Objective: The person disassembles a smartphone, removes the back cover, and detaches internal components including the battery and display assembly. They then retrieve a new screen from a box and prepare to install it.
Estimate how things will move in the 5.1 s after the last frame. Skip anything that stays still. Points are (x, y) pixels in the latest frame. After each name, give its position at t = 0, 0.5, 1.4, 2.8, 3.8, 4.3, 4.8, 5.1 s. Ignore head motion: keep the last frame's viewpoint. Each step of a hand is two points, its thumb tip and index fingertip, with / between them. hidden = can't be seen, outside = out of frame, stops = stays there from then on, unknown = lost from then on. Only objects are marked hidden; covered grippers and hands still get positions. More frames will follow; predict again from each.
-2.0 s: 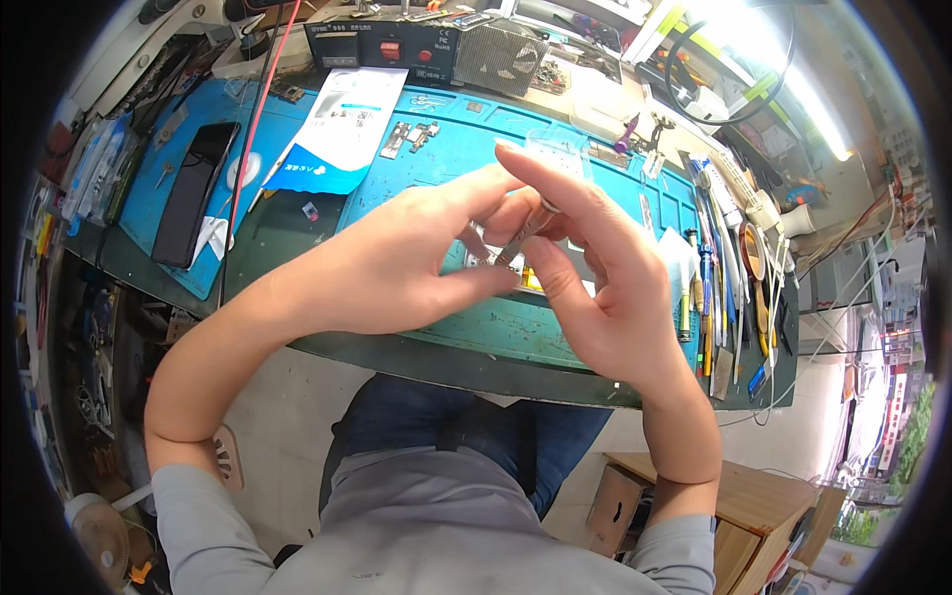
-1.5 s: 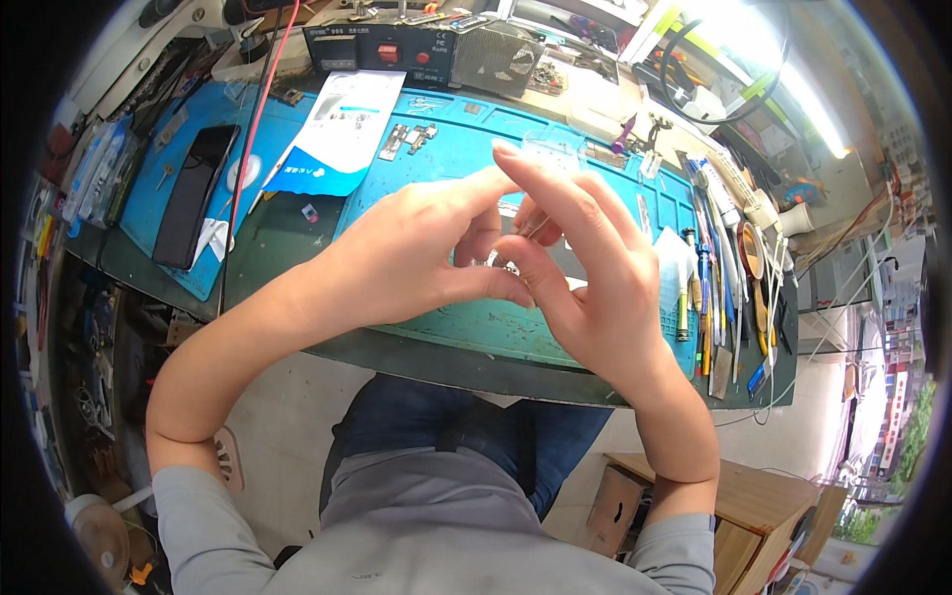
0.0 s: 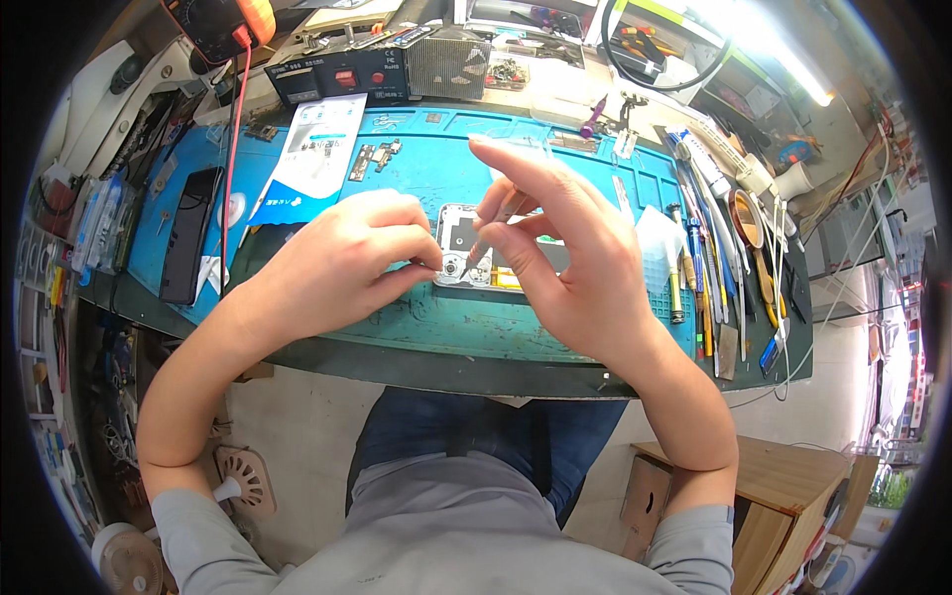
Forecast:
lavender smartphone without back cover: (509, 253) (509, 253) (509, 253) (509, 253) (509, 253) (509, 253) (541, 258) (547, 263)
metal tweezers: (488, 238) (486, 235) (674, 152) hidden hidden hidden hidden hidden
left hand: (420, 280)/(425, 264) (426, 279)/(434, 261) (440, 282)/(441, 271) (504, 135)/(501, 126) (517, 139)/(525, 138) (446, 311)/(470, 200) (440, 268)/(458, 204) (441, 266)/(456, 226)
right hand: (495, 234)/(473, 147) (494, 232)/(465, 151) (691, 145)/(733, 61) (728, 264)/(743, 234) (701, 196)/(704, 188) (636, 155)/(641, 158) (630, 156)/(647, 149) (624, 152)/(635, 145)

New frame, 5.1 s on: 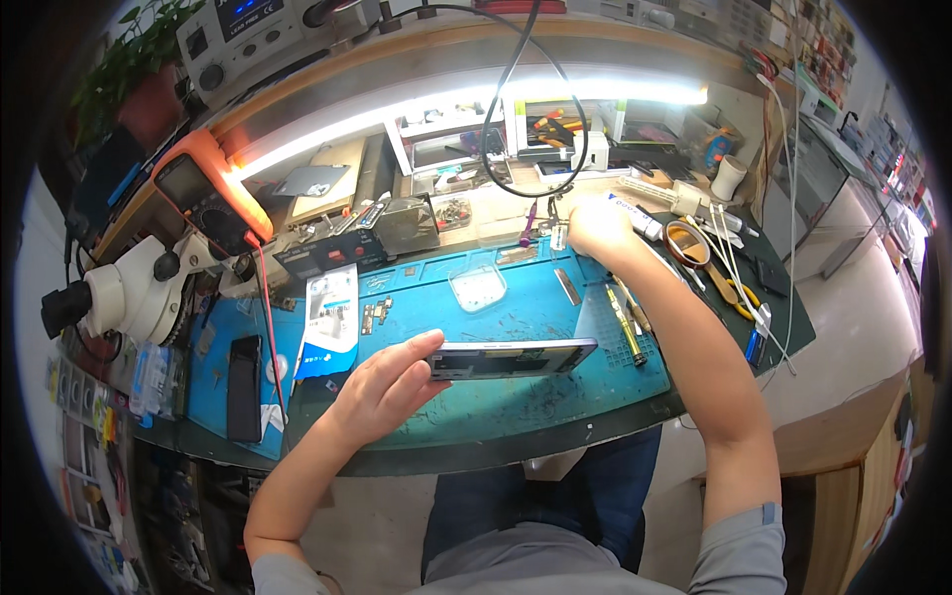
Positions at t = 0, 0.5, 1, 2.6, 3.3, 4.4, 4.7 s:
lavender smartphone without back cover: (509, 360) (495, 336) (489, 343) (508, 341) (503, 374) (524, 338) (530, 339)
small SIM ejector pin: hidden hidden hidden (592, 208) hidden hidden (479, 338)
left hand: (442, 382)/(431, 357) (441, 364)/(420, 294) (429, 335)/(445, 310) (437, 336)/(451, 308) (435, 350)/(443, 329) (482, 337)/(484, 340) (481, 334)/(492, 336)
right hand: (569, 237)/(577, 225) (585, 219)/(597, 214) (472, 293)/(469, 283) (591, 222)/(597, 218) (510, 401)/(480, 322) (518, 377)/(509, 319) (521, 374)/(518, 315)

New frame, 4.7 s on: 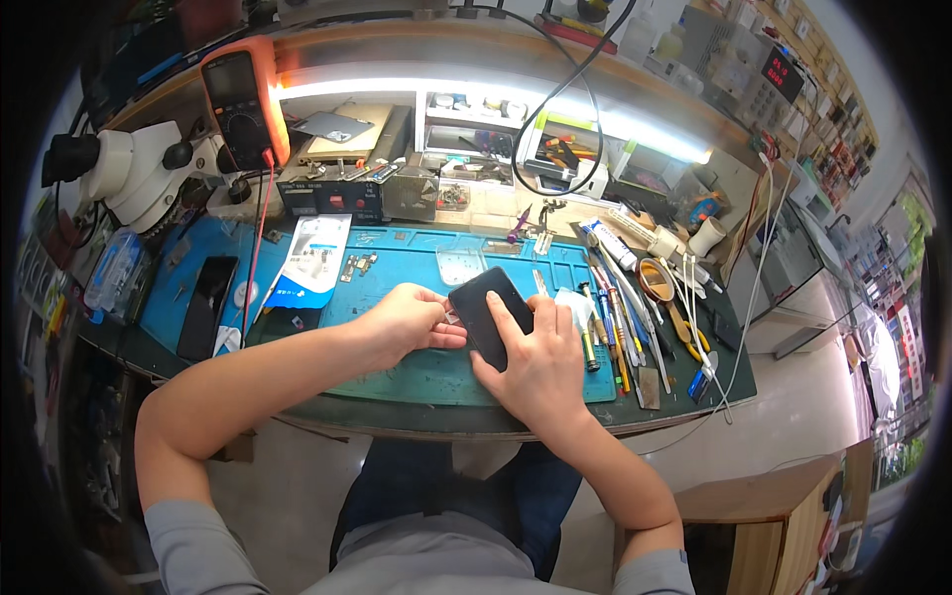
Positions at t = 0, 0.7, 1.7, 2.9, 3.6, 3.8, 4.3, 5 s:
lavender smartphone without back cover: (500, 324) (516, 322) (444, 366) (423, 285) (418, 287) (408, 278) stops
small flat metal pry blade: (540, 284) (540, 284) (540, 284) (513, 263) (464, 269) stops
left hand: (454, 310)/(463, 316) (453, 317)/(454, 322) (420, 389)/(439, 377) (406, 264)/(412, 220) (396, 281)/(402, 235) stops
right hand: (483, 356)/(496, 299) (498, 352)/(515, 298) (476, 325)/(427, 339) (531, 280)/(529, 275) (478, 291)/(474, 265) (480, 288)/(475, 262) (476, 288)/(468, 269) (478, 289)/(467, 267)

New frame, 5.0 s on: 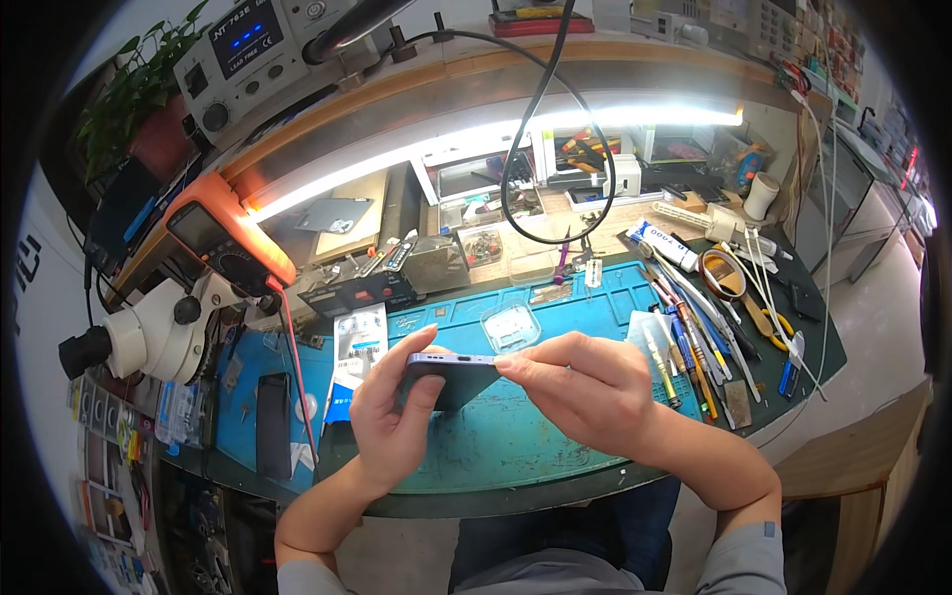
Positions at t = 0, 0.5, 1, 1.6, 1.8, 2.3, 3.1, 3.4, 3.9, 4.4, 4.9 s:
lavender smartphone without back cover: (454, 378) (458, 377) (464, 376) (468, 376) (468, 378) (472, 376) (446, 396) (451, 407) (446, 412) (463, 404) (472, 390)
small flat metal pry blade: (498, 367) (499, 366) (498, 366) (499, 368) (500, 370) (495, 373) (470, 403) (469, 421) (460, 437) (553, 380) (614, 337)
left hand: (436, 379)/(427, 331) (442, 377)/(433, 330) (448, 379)/(443, 332) (454, 380)/(448, 335) (453, 382)/(448, 337) (454, 384)/(450, 341) (462, 398)/(435, 363) (460, 409)/(436, 373) (441, 414)/(432, 391) (440, 402)/(441, 386) (531, 431)/(541, 404)
right hand: (525, 375)/(505, 365) (526, 375)/(506, 363) (523, 378)/(512, 367) (523, 383)/(512, 366) (523, 384)/(513, 366) (521, 388)/(510, 376) (512, 418)/(483, 397) (510, 427)/(480, 423) (504, 449)/(474, 436) (604, 312)/(605, 304) (463, 360)/(438, 370)

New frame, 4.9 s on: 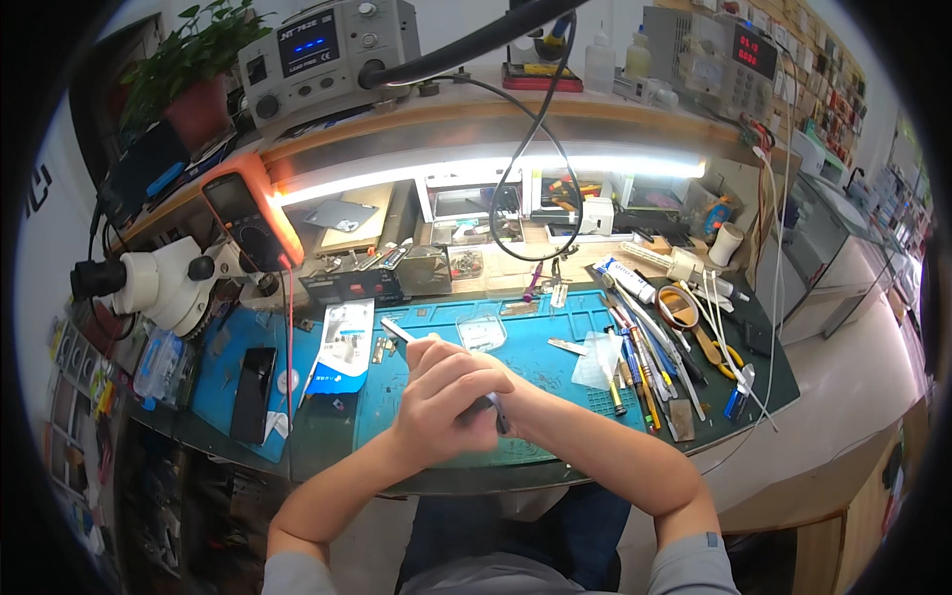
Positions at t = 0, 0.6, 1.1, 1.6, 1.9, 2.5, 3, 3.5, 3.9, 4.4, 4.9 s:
lavender smartphone without back cover: (443, 372) (460, 357) (476, 355) (462, 367) (447, 389) (438, 406) (429, 391) (431, 381) (441, 369) (481, 345) (473, 347)
left hand: (489, 409)/(500, 384) (504, 419)/(525, 397) (498, 432)/(448, 331) (468, 401)/(422, 313) (430, 377)/(396, 301) (395, 366)/(383, 325) (381, 394)/(356, 319) (376, 379)/(366, 315) (449, 407)/(433, 355) (448, 414)/(433, 361) (432, 419)/(471, 364)
right hand: (438, 350)/(415, 357) (455, 335)/(421, 344) (475, 323)/(441, 313) (461, 337)/(431, 326) (446, 354)/(420, 342) (433, 367)/(409, 349) (427, 382)/(441, 307) (432, 375)/(451, 297) (452, 341)/(454, 295) (484, 287)/(482, 283) (479, 288)/(497, 295)

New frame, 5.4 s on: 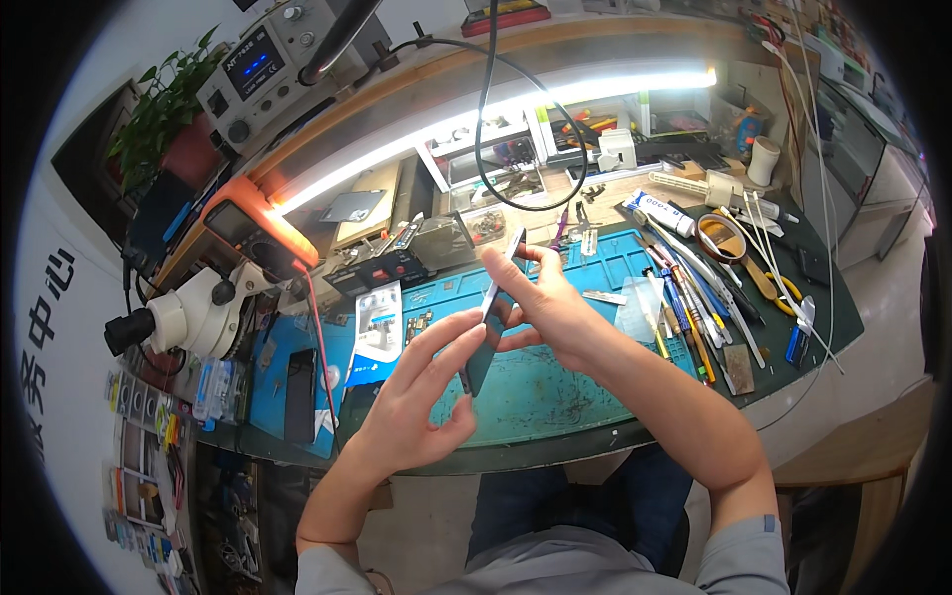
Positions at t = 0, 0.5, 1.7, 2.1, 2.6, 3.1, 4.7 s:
lavender smartphone without back cover: (492, 315) (487, 324) (485, 340) (473, 345) (464, 343) (464, 345) (482, 351)
left hand: (455, 397)/(480, 328) (442, 388)/(462, 338) (447, 411)/(453, 376) (446, 423)/(453, 382) (451, 396)/(435, 321) (443, 354)/(440, 270) (449, 415)/(387, 278)
right hand: (484, 252)/(523, 257) (480, 264)/(520, 266) (464, 312)/(517, 273) (445, 340)/(496, 260) (457, 369)/(451, 260) (457, 386)/(451, 260) (499, 294)/(432, 330)

